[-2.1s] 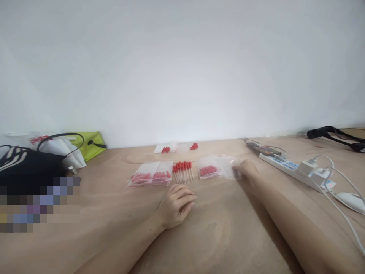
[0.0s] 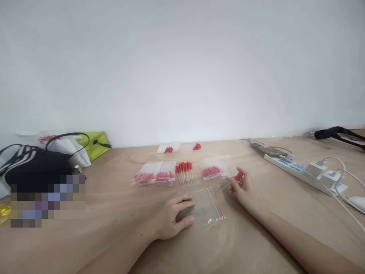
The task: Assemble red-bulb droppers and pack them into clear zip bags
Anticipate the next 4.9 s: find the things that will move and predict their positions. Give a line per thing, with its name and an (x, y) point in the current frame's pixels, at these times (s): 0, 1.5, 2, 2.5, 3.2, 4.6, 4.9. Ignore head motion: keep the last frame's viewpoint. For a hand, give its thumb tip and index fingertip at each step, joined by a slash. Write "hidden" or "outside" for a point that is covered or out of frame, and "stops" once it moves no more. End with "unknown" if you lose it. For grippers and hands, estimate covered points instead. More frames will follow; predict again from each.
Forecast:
red-bulb dropper: (234, 180) (209, 206) stops
red-bulb dropper: (191, 170) (191, 170) (191, 170) (206, 174) (232, 179) (209, 202) (209, 202)
red-bulb dropper: hidden hidden hidden hidden (192, 171) (190, 169) (204, 160)
right hand: (231, 178)/(236, 169) (217, 196)/(215, 201) (192, 171)/(193, 168) unknown

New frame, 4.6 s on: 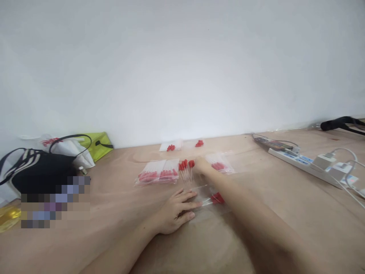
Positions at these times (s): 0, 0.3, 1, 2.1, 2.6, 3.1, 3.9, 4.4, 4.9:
clear zip bag: (205, 201) (213, 199) (214, 199) (213, 200) (208, 201) (214, 199) stops
red-bulb dropper: (193, 166) (207, 156) (242, 174) (214, 192) stops
red-bulb dropper: hidden hidden (201, 171) (201, 171) (191, 167) (250, 173) (237, 181) (217, 195) (214, 196)
left hand: (194, 216)/(203, 205) (194, 214)/(203, 205) (194, 214)/(202, 195) (195, 213)/(204, 202) stops
right hand: (195, 172)/(193, 168) (207, 161)/(207, 155) (235, 172)/(245, 168) (223, 175)/(223, 179) (190, 164)/(190, 160) (244, 171)/(250, 163) (236, 175)/(236, 174) (220, 192)/(225, 200) (202, 170)/(200, 168)

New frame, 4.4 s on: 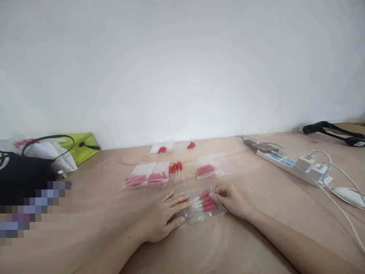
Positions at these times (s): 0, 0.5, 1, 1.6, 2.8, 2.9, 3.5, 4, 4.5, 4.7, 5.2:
clear zip bag: (203, 204) (202, 205) (202, 204) (202, 203) (202, 205) (202, 203) (200, 201) (202, 204) (229, 163) (226, 165) (219, 165)
red-bulb dropper: (182, 170) (182, 170) (199, 174) (227, 181) (207, 204) hidden hidden hidden hidden hidden hidden
right hand: (209, 196)/(215, 203) (192, 173)/(191, 171) unknown

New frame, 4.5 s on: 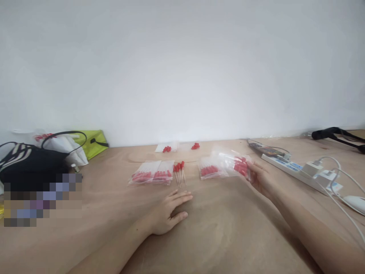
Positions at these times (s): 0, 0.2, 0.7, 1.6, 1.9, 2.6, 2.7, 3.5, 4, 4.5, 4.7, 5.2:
clear zip bag: (233, 164) (230, 166) (223, 166) stops
clear zip bag: hidden hidden (238, 166) (191, 202) (193, 202) (195, 208) (191, 203) (182, 204) stops
bunch of red-bulb droppers: (180, 170) (180, 170) (180, 170) (180, 170) (180, 170) (180, 164) (186, 159) (208, 185) (205, 175) (205, 176) stops
left hand: (185, 214)/(194, 199) (192, 206)/(197, 206) (203, 200)/(203, 202) (179, 206)/(184, 190) (185, 223)/(192, 207) (193, 237)/(200, 214) (194, 233)/(197, 213) (196, 215)/(196, 197) stops
right hand: (243, 164)/(241, 164) (231, 161)/(233, 164) (234, 166)/(236, 169) (210, 203)/(204, 211) (199, 177)/(193, 177) (181, 169)/(182, 163) (187, 164)/(187, 157) (209, 185)/(202, 178) (203, 178)/(203, 171) (205, 178)/(205, 173) (207, 174)/(206, 173) (232, 172)/(236, 163)

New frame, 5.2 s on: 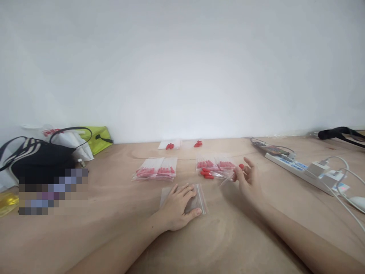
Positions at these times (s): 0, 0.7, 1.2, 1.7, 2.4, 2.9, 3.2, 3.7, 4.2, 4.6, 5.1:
clear zip bag: (185, 199) (186, 199) (186, 199) (186, 199) (196, 197) (199, 198) stops
red-bulb dropper: (237, 171) (225, 181) (226, 182) (209, 195) (205, 197) (200, 201) stops
red-bulb dropper: hidden hidden hidden hidden hidden hidden hidden (209, 172) (235, 170) (227, 178) (207, 192)
right hand: (235, 170)/(240, 161) (227, 178)/(226, 176) (226, 178)/(226, 177) (212, 198)/(215, 195) (207, 202)/(209, 200) (208, 197)/(212, 206) (217, 186)/(216, 190) (207, 174)/(208, 175) (234, 169)/(237, 161) (227, 175)/(231, 176) (210, 192)/(212, 192)

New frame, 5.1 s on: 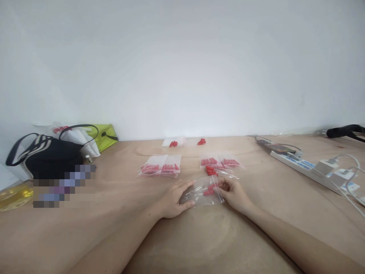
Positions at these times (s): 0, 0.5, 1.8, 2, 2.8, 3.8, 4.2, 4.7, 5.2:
red-bulb dropper: (211, 188) (204, 193) stops
red-bulb dropper: hidden (217, 170) (234, 176) (225, 179) (201, 185) stops
red-bulb dropper: hidden hidden hidden hidden (214, 173) (228, 172) (215, 180) (204, 189) (204, 189)
red-bulb dropper: hidden hidden hidden hidden hidden (214, 173) (214, 173) (215, 174) (227, 161)
left hand: (193, 204)/(196, 183) (194, 205)/(198, 189) (193, 206)/(197, 188) (193, 206)/(196, 184) (193, 207)/(200, 194) (192, 206)/(198, 190) (192, 206)/(198, 186) (192, 205)/(201, 193) (191, 205)/(199, 191)
right hand: (214, 188)/(216, 189) (219, 173)/(219, 174) (233, 172)/(236, 172) (223, 180)/(228, 180) (220, 177)/(217, 177) (228, 169)/(231, 171) (214, 181)/(219, 181) (219, 175)/(218, 175) (227, 166)/(226, 162)

